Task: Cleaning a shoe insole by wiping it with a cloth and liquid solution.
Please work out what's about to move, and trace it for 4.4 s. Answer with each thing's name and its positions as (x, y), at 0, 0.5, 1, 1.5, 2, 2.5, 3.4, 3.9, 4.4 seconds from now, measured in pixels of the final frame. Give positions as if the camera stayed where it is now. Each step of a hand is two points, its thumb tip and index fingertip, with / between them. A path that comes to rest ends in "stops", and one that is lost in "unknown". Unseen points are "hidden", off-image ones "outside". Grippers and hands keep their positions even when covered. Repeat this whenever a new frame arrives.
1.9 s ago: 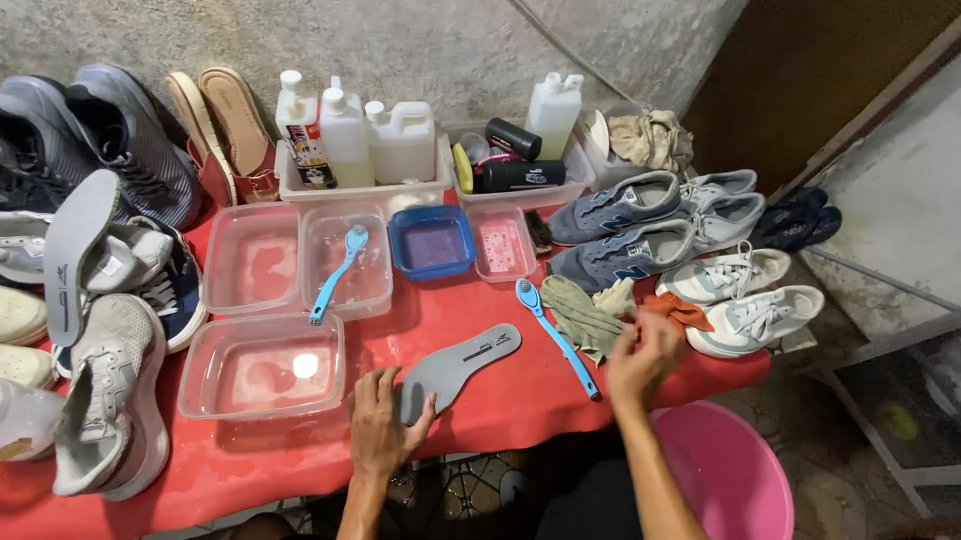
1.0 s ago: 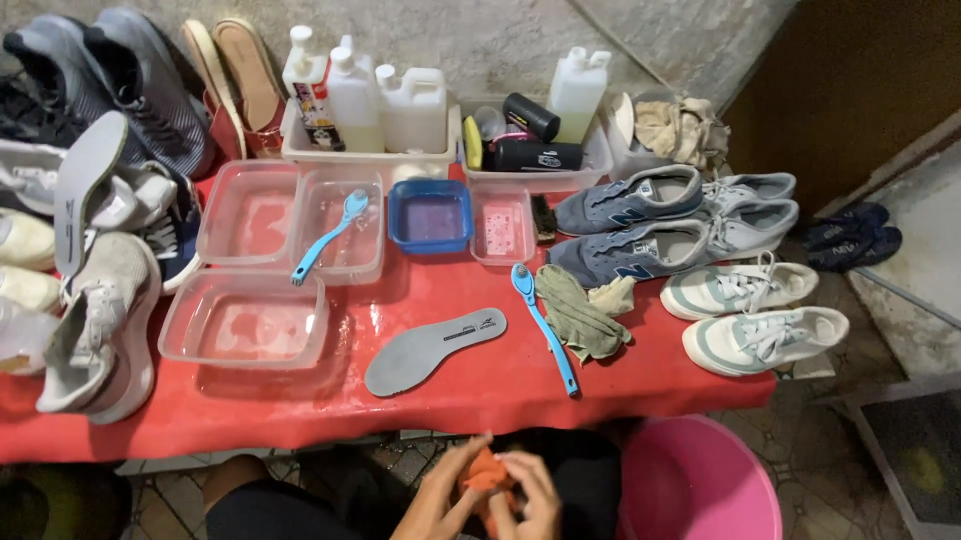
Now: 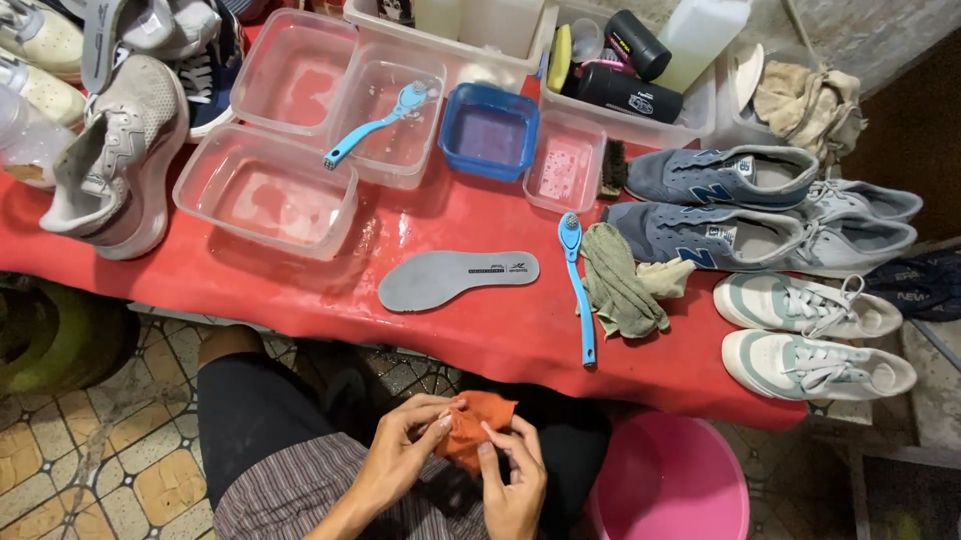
orange cloth: (475, 428) (454, 442) (418, 420) (373, 405) (408, 417) (432, 422) (531, 322) (515, 261) (525, 246)
left hand: (453, 417)/(468, 409) (468, 424)/(455, 441) (391, 379)/(392, 393) (387, 389)/(376, 407) (386, 394)/(379, 410) (416, 416)/(420, 429) (456, 274)/(458, 254) (461, 294)/(462, 247) (458, 288)/(459, 246)
right hand: (485, 442)/(480, 429) (484, 462)/(467, 425) (465, 442)/(461, 413) (409, 426)/(408, 425) (452, 411)/(451, 432) (432, 438)/(445, 380) (521, 273)/(530, 274) (490, 261)/(500, 265) (514, 248)/(521, 261)

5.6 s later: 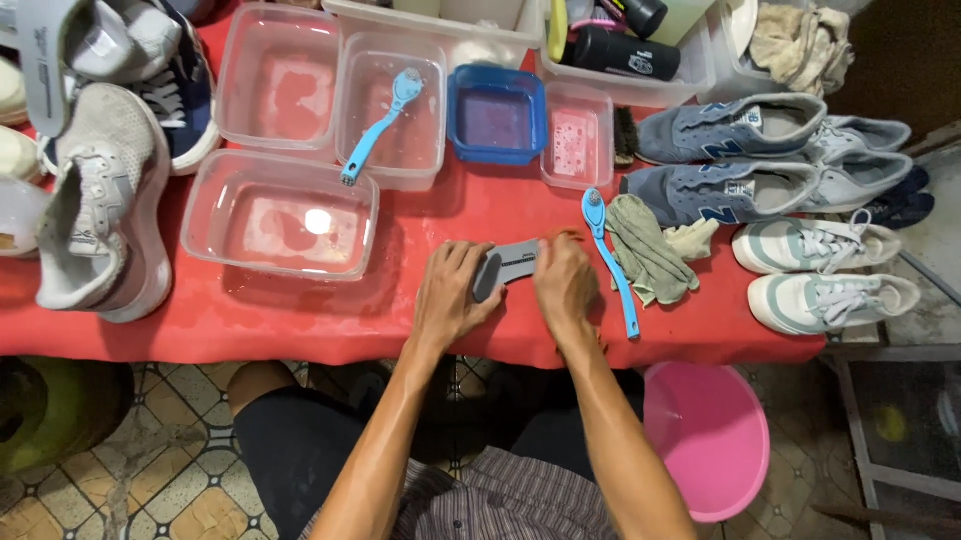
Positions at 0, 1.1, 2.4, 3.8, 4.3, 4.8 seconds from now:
orange cloth: (566, 243) (577, 258) (563, 261) (577, 242) (585, 308) (529, 348)
left hand: (500, 290)/(493, 247) (501, 290)/(495, 248) (502, 291)/(494, 252) (502, 290)/(494, 249) (542, 350)/(537, 295) (506, 352)/(522, 331)
right hand: (540, 246)/(549, 259) (558, 262)/(569, 272) (549, 265)/(556, 276) (559, 249)/(567, 255) (616, 271)/(582, 264) (533, 348)/(534, 320)

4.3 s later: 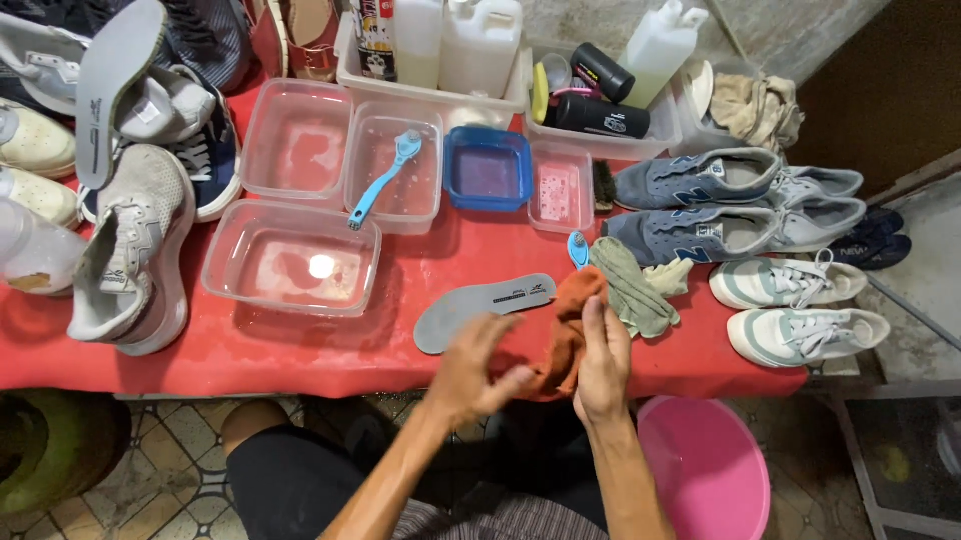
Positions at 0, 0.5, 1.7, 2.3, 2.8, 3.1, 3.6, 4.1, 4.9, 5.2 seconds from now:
orange cloth: (568, 333) (518, 373) (484, 296) (487, 291) (475, 286) (460, 290) (451, 301) (513, 281) (508, 289) (505, 292)
left hand: (529, 372)/(524, 322) (497, 377)/(511, 357) (477, 329)/(461, 286) (476, 329)/(458, 283) (471, 333)/(442, 274) (468, 344)/(433, 269) (458, 340)/(430, 271) (465, 346)/(441, 273) (472, 338)/(450, 273) (474, 341)/(453, 276)
right hand: (594, 299)/(564, 293) (522, 373)/(523, 347) (496, 315)/(480, 309) (506, 302)/(481, 293) (481, 293)/(478, 284) (461, 295)/(458, 295) (455, 314)/(447, 309) (520, 294)/(513, 289) (533, 290)/(527, 283) (511, 297)/(503, 293)

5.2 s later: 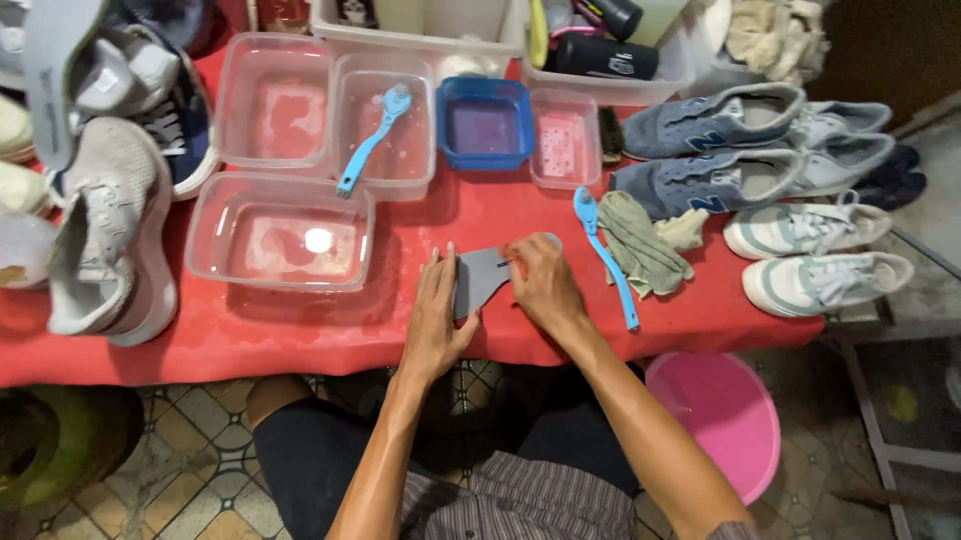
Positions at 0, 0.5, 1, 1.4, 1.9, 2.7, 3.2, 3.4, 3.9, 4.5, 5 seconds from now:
orange cloth: (509, 258) (514, 248) (499, 257) (504, 251) (471, 268) (497, 289) (527, 276) (538, 261) (530, 255) hidden hidden
left hand: (479, 311)/(453, 245) (478, 310)/(452, 244) (478, 311)/(452, 246) (479, 310)/(453, 246) (476, 311)/(450, 245) (476, 310)/(452, 246) (476, 311)/(453, 248) (476, 310)/(452, 247) (476, 311)/(451, 245) (441, 316)/(406, 258) (438, 329)/(397, 273)
right hand: (515, 263)/(507, 259) (515, 259)/(511, 253) (508, 262)/(499, 263) (511, 255)/(501, 252) (478, 274)/(470, 274) (495, 295)/(489, 285) (526, 279)/(519, 271) (541, 268)/(530, 261) (532, 251)/(520, 250) (457, 284)/(446, 282) (439, 292)/(428, 293)

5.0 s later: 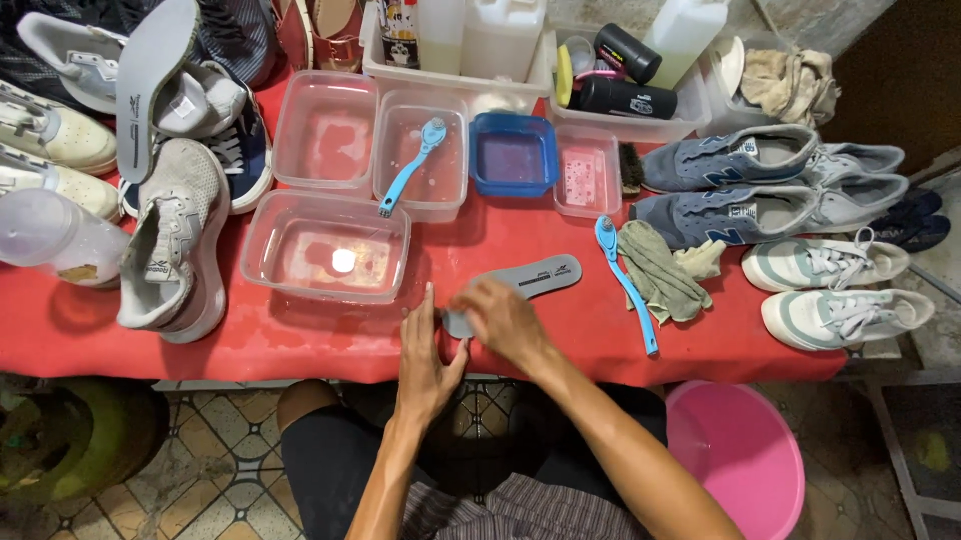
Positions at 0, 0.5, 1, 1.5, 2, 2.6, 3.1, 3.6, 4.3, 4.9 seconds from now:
orange cloth: hidden (444, 315) (446, 314) (445, 318) (443, 328) (491, 285) (471, 300) (454, 314) (475, 312) (463, 348)
left hand: (464, 343)/(430, 288) (461, 345)/(425, 287) (460, 345)/(422, 288) (459, 346)/(423, 287) (457, 347)/(423, 288) (447, 337)/(420, 286) (449, 337)/(422, 287) (446, 337)/(419, 285) (444, 339)/(435, 297) (442, 333)/(445, 311)
right hand: (466, 309)/(456, 309) (461, 321)/(451, 314) (463, 317)/(449, 313) (456, 327)/(449, 322) (457, 338)/(448, 331) (487, 302)/(478, 305) (469, 307)/(463, 309) (456, 317)/(453, 316) (466, 313)/(459, 316) (457, 339)/(451, 337)

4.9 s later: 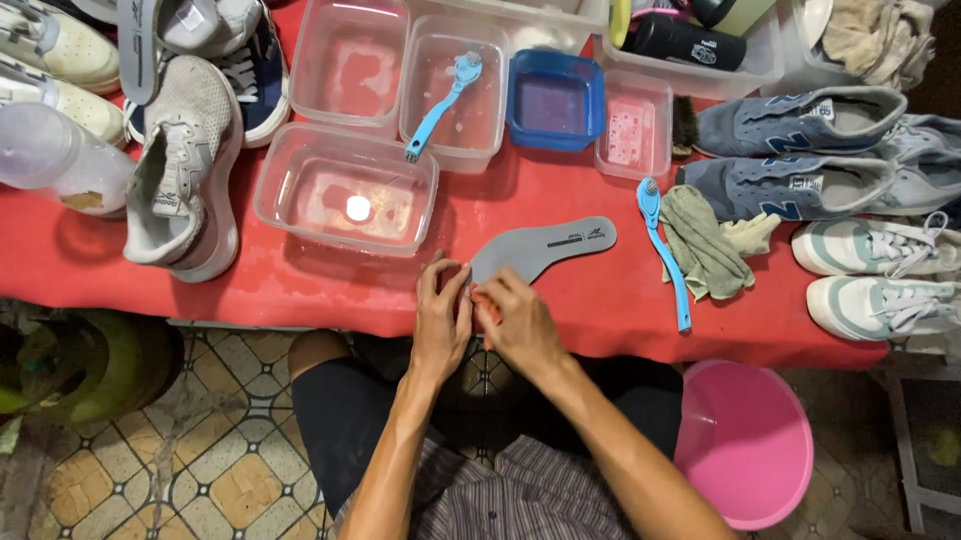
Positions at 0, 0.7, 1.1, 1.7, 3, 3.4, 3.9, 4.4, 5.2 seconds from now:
orange cloth: (486, 310) (531, 281) (528, 299) (551, 280) (513, 255) (490, 275) (492, 275) (510, 262) (522, 278)
right hand: (481, 301)/(475, 298) (528, 274)/(524, 272) (516, 292)/(512, 290) (545, 275)/(543, 271) (504, 248)/(501, 245) (481, 274)/(476, 266) (484, 270)/(480, 267) (508, 261)/(504, 254) (521, 276)/(515, 273)

